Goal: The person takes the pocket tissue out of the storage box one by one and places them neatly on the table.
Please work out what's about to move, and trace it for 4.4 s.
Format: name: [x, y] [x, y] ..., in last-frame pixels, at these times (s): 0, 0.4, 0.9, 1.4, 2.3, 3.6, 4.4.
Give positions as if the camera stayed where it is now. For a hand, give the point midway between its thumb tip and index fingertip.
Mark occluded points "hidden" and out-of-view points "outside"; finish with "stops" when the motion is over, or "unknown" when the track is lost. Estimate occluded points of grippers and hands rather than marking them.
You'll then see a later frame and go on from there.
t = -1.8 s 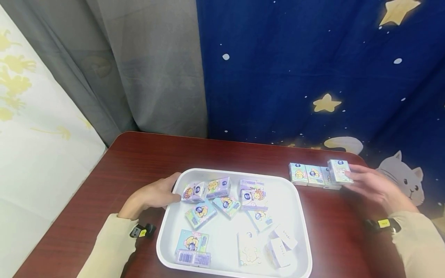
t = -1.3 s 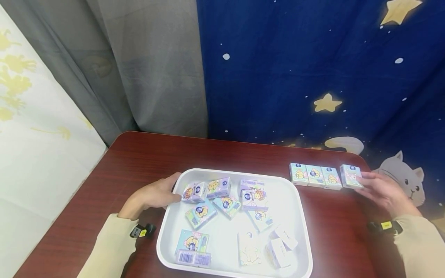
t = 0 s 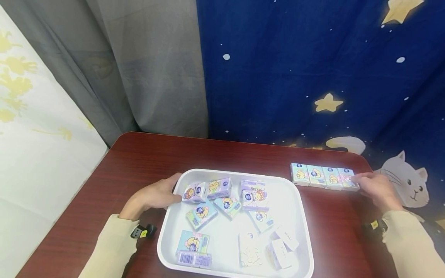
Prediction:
light blue tissue pack: [262, 220] [262, 220] [262, 220] [262, 220] [251, 217] [277, 200] [310, 188]
purple tissue pack: [255, 199] [255, 199] [255, 199] [255, 199] [250, 199] [248, 197] [255, 209]
right hand: [356, 178] [338, 167] [285, 178] [257, 213] [250, 228] [262, 203] [297, 187]

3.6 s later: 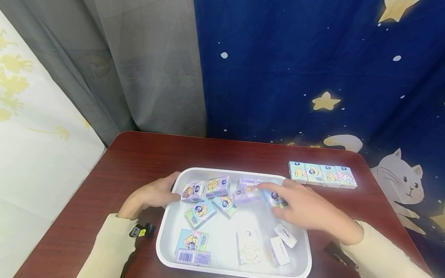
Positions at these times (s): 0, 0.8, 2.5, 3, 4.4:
light blue tissue pack: [275, 198] [308, 186] [303, 192] stops
purple tissue pack: [247, 195] [255, 208] stops
right hand: [260, 201] [295, 185] [290, 193] [298, 181] [224, 202]

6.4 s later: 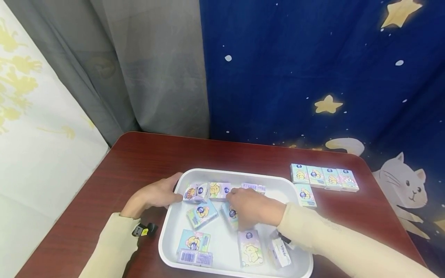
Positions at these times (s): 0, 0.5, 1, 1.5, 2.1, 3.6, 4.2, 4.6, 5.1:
light blue tissue pack: [231, 215] [238, 202] [258, 194] [284, 187] [315, 187] [324, 197] stops
right hand: [231, 213] [237, 202] [252, 195] [279, 188] [312, 188] [324, 197] [322, 198] [323, 195] [307, 184]

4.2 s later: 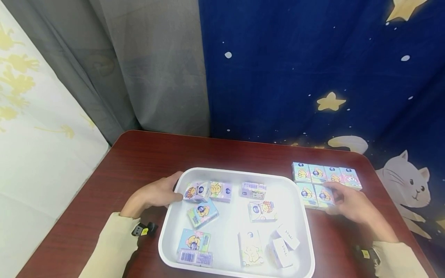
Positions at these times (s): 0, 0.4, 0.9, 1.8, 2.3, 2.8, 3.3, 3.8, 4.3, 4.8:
light blue tissue pack: [195, 241] [195, 241] [195, 241] [195, 241] [195, 241] [191, 242] [191, 243] [200, 241] [213, 238] [225, 226]
right hand: [324, 197] [326, 194] [309, 183] [231, 201] [203, 229] [186, 242] [184, 242] [197, 240] [207, 233] [220, 222]

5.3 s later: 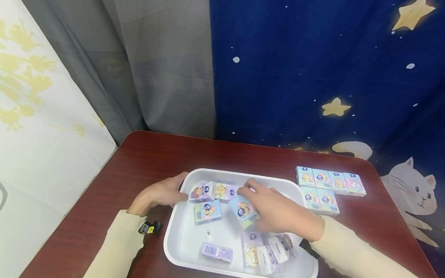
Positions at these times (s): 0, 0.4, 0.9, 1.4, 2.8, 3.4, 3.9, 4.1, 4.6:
light blue tissue pack: [244, 211] [258, 203] [283, 195] [304, 193] [344, 198] [348, 202] stops
right hand: [242, 209] [257, 201] [281, 196] [301, 193] [343, 198] [350, 203] stops

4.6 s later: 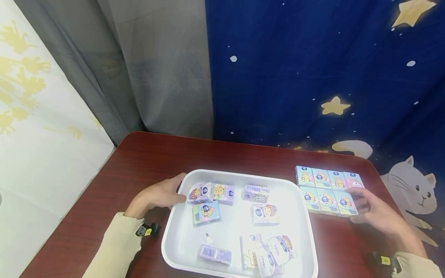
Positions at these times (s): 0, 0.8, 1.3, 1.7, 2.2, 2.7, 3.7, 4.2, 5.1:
light blue tissue pack: [207, 213] [207, 213] [207, 213] [207, 213] [204, 214] [204, 214] [218, 222] [225, 214] [256, 196]
right hand: [348, 204] [306, 188] [257, 192] [229, 201] [202, 215] [205, 212] [216, 221] [220, 214] [250, 189]

